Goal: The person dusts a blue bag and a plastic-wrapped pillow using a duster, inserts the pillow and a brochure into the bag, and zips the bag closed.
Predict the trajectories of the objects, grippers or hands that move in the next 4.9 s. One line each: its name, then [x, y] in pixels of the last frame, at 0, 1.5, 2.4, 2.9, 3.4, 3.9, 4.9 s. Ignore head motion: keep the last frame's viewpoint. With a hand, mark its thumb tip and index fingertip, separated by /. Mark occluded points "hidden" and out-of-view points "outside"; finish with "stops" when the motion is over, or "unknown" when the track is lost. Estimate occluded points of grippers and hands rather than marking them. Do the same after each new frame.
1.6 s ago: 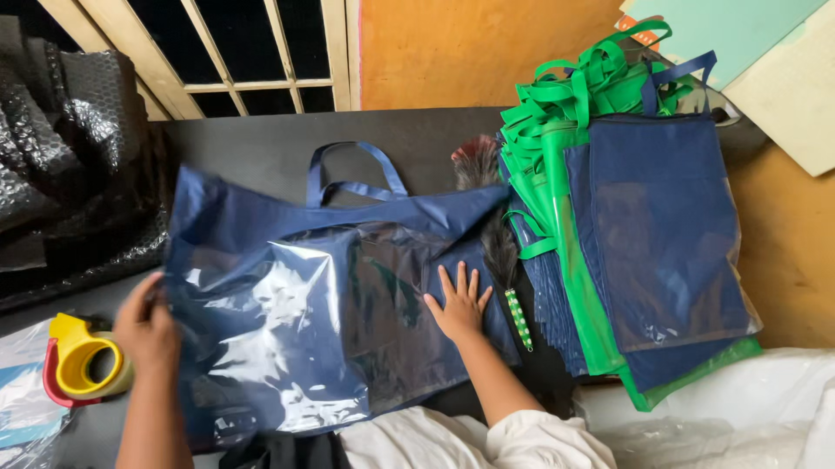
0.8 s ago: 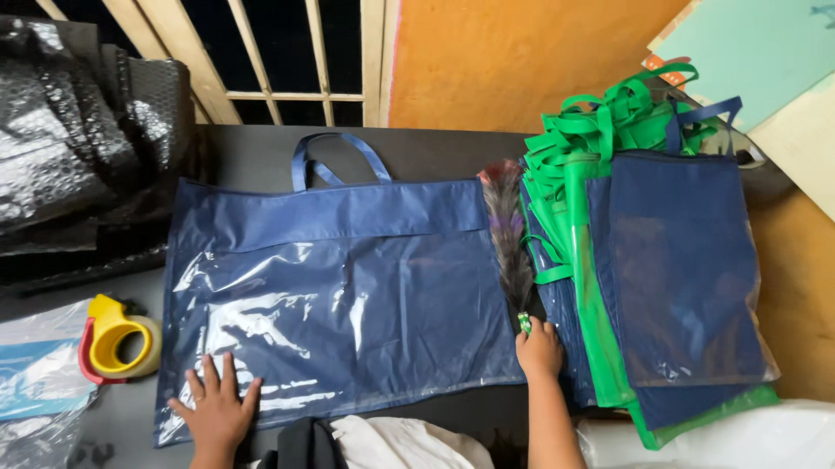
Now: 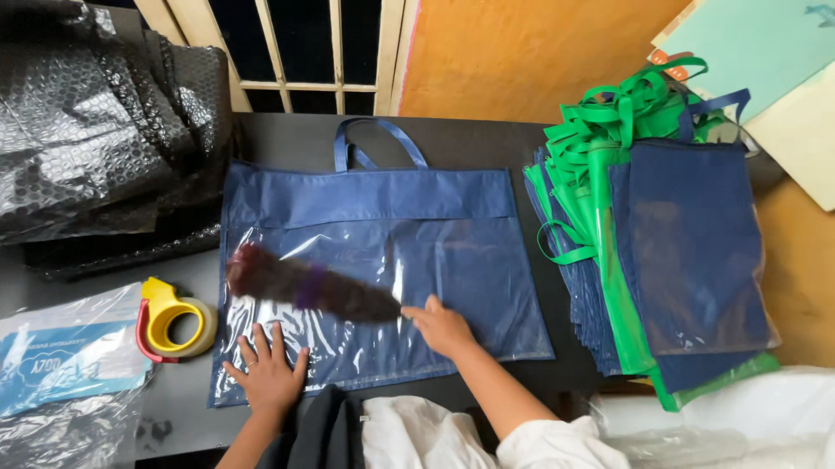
feather duster with green handle: [333, 292] [381, 221] [385, 275] [443, 215] [501, 211] [477, 291] [475, 248]
left hand: [305, 349]/[274, 323] [308, 353]/[277, 327] [352, 321]/[333, 290] [358, 324]/[345, 294] stops
right hand: [418, 321]/[404, 311] [434, 273]/[427, 262] [465, 316]/[453, 305] [489, 285]/[482, 269] [528, 277]/[525, 262] [545, 352]/[534, 337] [522, 334]/[515, 315]

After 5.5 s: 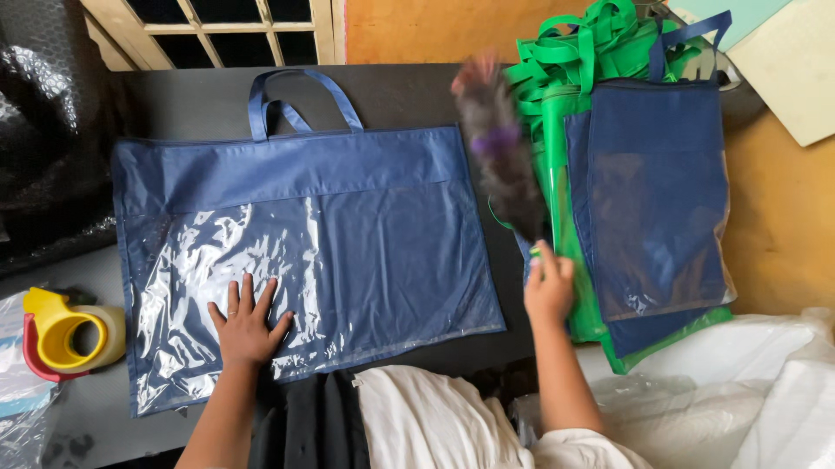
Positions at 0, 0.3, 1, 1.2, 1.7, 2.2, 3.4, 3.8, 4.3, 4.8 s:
large blue bag with clear plastic window: [303, 255] [303, 255] [310, 252] [303, 256] [297, 241] [319, 207] [276, 243] [313, 252] [324, 253] [329, 246]
feather duster with green handle: [506, 169] [628, 155] [623, 176] [623, 176] [623, 176] [623, 176] [623, 176] [623, 176] [623, 176] [624, 165]
left hand: [292, 312]/[274, 279] [292, 313]/[274, 279] [302, 301]/[282, 270] [321, 285]/[291, 257] [310, 205]/[308, 197] [295, 185]/[314, 180] [169, 310]/[161, 305] [185, 306]/[171, 304] [182, 315]/[157, 305] [231, 335]/[201, 311]
right hand: [539, 265]/[541, 244] [608, 251]/[617, 232] [463, 260]/[487, 241] [438, 242]/[453, 215] [377, 332]/[403, 228] [433, 241]/[441, 221] [415, 241]/[419, 244] [484, 248]/[505, 217] [492, 245]/[496, 227] [601, 247]/[615, 245]

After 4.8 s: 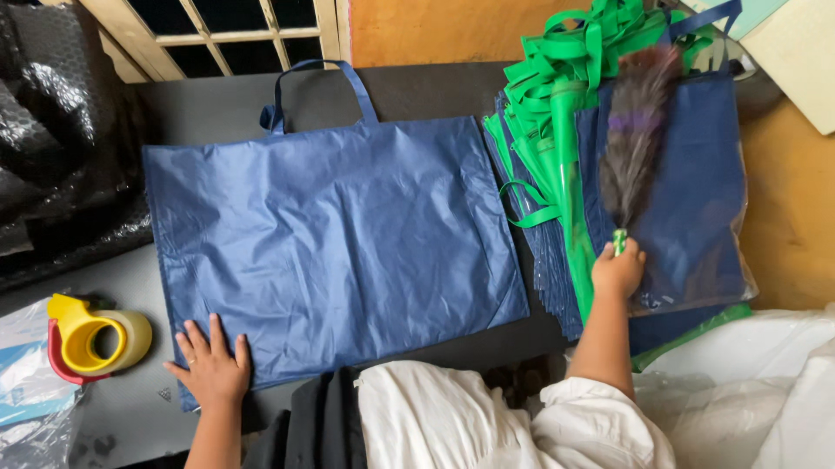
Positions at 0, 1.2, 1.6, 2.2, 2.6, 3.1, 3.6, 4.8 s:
feather duster with green handle: [631, 159] [283, 326] [312, 149] [386, 126] [404, 229] [387, 265] [371, 274] [474, 238]
left hand: [242, 339]/[212, 316] [223, 338]/[187, 328] [234, 337]/[186, 328] [232, 338]/[186, 328] [268, 338]/[252, 305] [302, 313]/[266, 284] [299, 313]/[272, 284] [299, 313]/[272, 282]
right hand: [610, 244]/[625, 241] [386, 295]/[361, 298] [395, 217]/[379, 200] [438, 207]/[431, 182] [488, 260]/[468, 244] [475, 277]/[454, 267] [463, 287]/[443, 277] [521, 315]/[519, 290]

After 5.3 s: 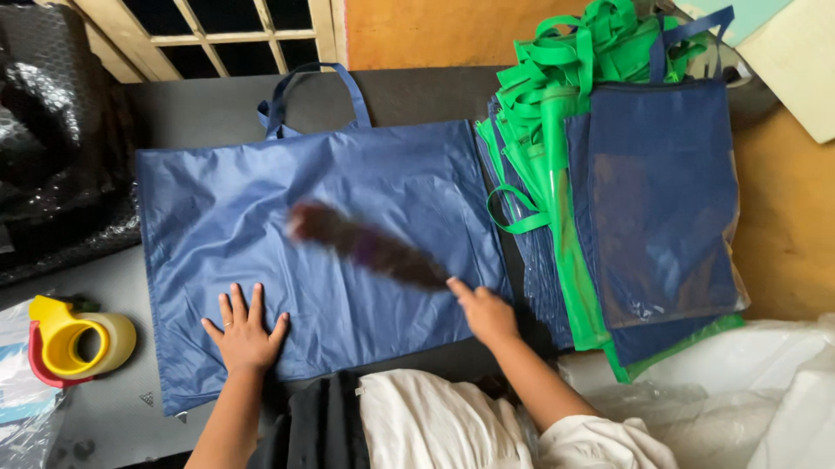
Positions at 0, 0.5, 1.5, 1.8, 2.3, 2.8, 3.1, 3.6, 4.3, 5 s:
large blue bag with clear plastic window: [320, 258] [320, 258] [320, 258] [320, 258] [341, 254] [321, 257] [280, 138] [284, 223] [317, 233] [315, 233]
feather duster with green handle: [385, 254] [670, 111] [494, 164] [579, 67] [656, 149] [649, 155] stops
left hand: [285, 315]/[258, 285] [286, 315]/[256, 285] [287, 317]/[258, 286] [261, 300]/[237, 283] [169, 229]/[130, 234] [160, 226]/[158, 217] [7, 167]/outside [26, 247]/[39, 247] [228, 361]/[213, 325] [256, 297]/[259, 297]
right hand: [463, 302]/[452, 283] [634, 232]/[657, 210] [493, 218]/[493, 200] [571, 192]/[589, 169] [585, 179]/[607, 153] [458, 178]/[478, 169] [489, 92]/[508, 110] [555, 152]/[538, 139] [504, 284]/[512, 265] [495, 282]/[504, 266]

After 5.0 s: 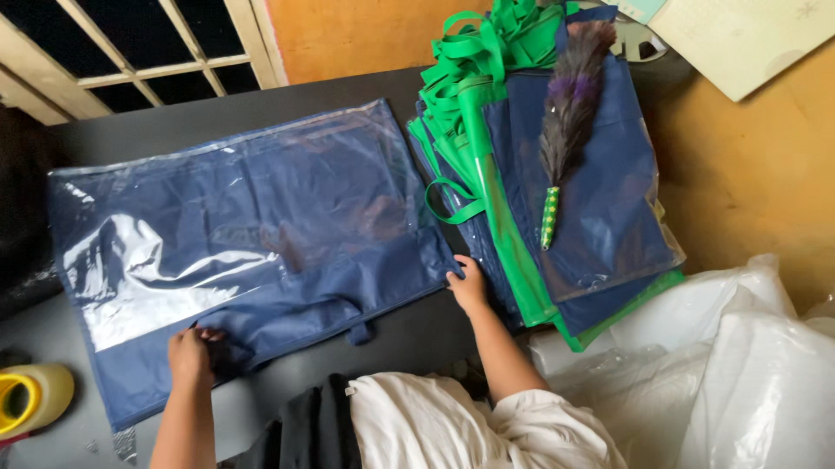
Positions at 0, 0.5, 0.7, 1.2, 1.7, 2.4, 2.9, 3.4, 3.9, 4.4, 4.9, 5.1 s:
white plastic-wrapped pillow: [770, 397] [770, 397] [770, 397] [770, 397] [770, 397] [770, 397] [770, 397] [770, 397] outside [597, 308] [259, 267] [258, 268]
left hand: [205, 322]/[210, 321] [408, 316]/[403, 307] [436, 307]/[431, 290] [439, 296]/[436, 287] [407, 308]/[404, 302] [139, 410]/[129, 409] [183, 376]/[156, 359] [550, 340]/[569, 302] [758, 389]/[737, 344] [433, 254]/[427, 215] [137, 369]/[118, 369] [138, 376]/[116, 376]
right hand: [446, 272]/[454, 256] [436, 280]/[437, 264] [438, 279]/[438, 265] [437, 281]/[433, 268] [445, 275]/[443, 262] [451, 269]/[447, 257] [468, 301]/[477, 281] outside outside outside [403, 242]/[415, 223] [400, 237]/[412, 219]

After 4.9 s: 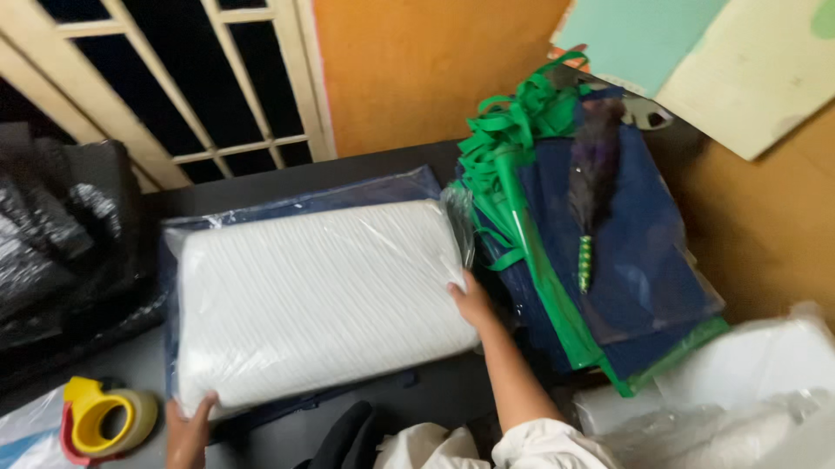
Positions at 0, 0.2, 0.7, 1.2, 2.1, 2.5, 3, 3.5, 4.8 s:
feather duster with green handle: [591, 189] [591, 189] [595, 184] [286, 349] [309, 226] [337, 217] [374, 255] [364, 319] [439, 269]
left hand: [211, 392]/[193, 392] [212, 399]/[190, 399] [204, 377]/[182, 392] [250, 378]/[212, 382] [241, 365]/[200, 355] [239, 367]/[199, 355] stops
right hand: [450, 284]/[460, 268] [447, 279]/[456, 265] [578, 259]/[588, 255] [382, 317]/[368, 314] [385, 272]/[376, 258] [404, 263]/[396, 249] [464, 275]/[453, 265] [466, 308]/[451, 303] [526, 300]/[514, 290]

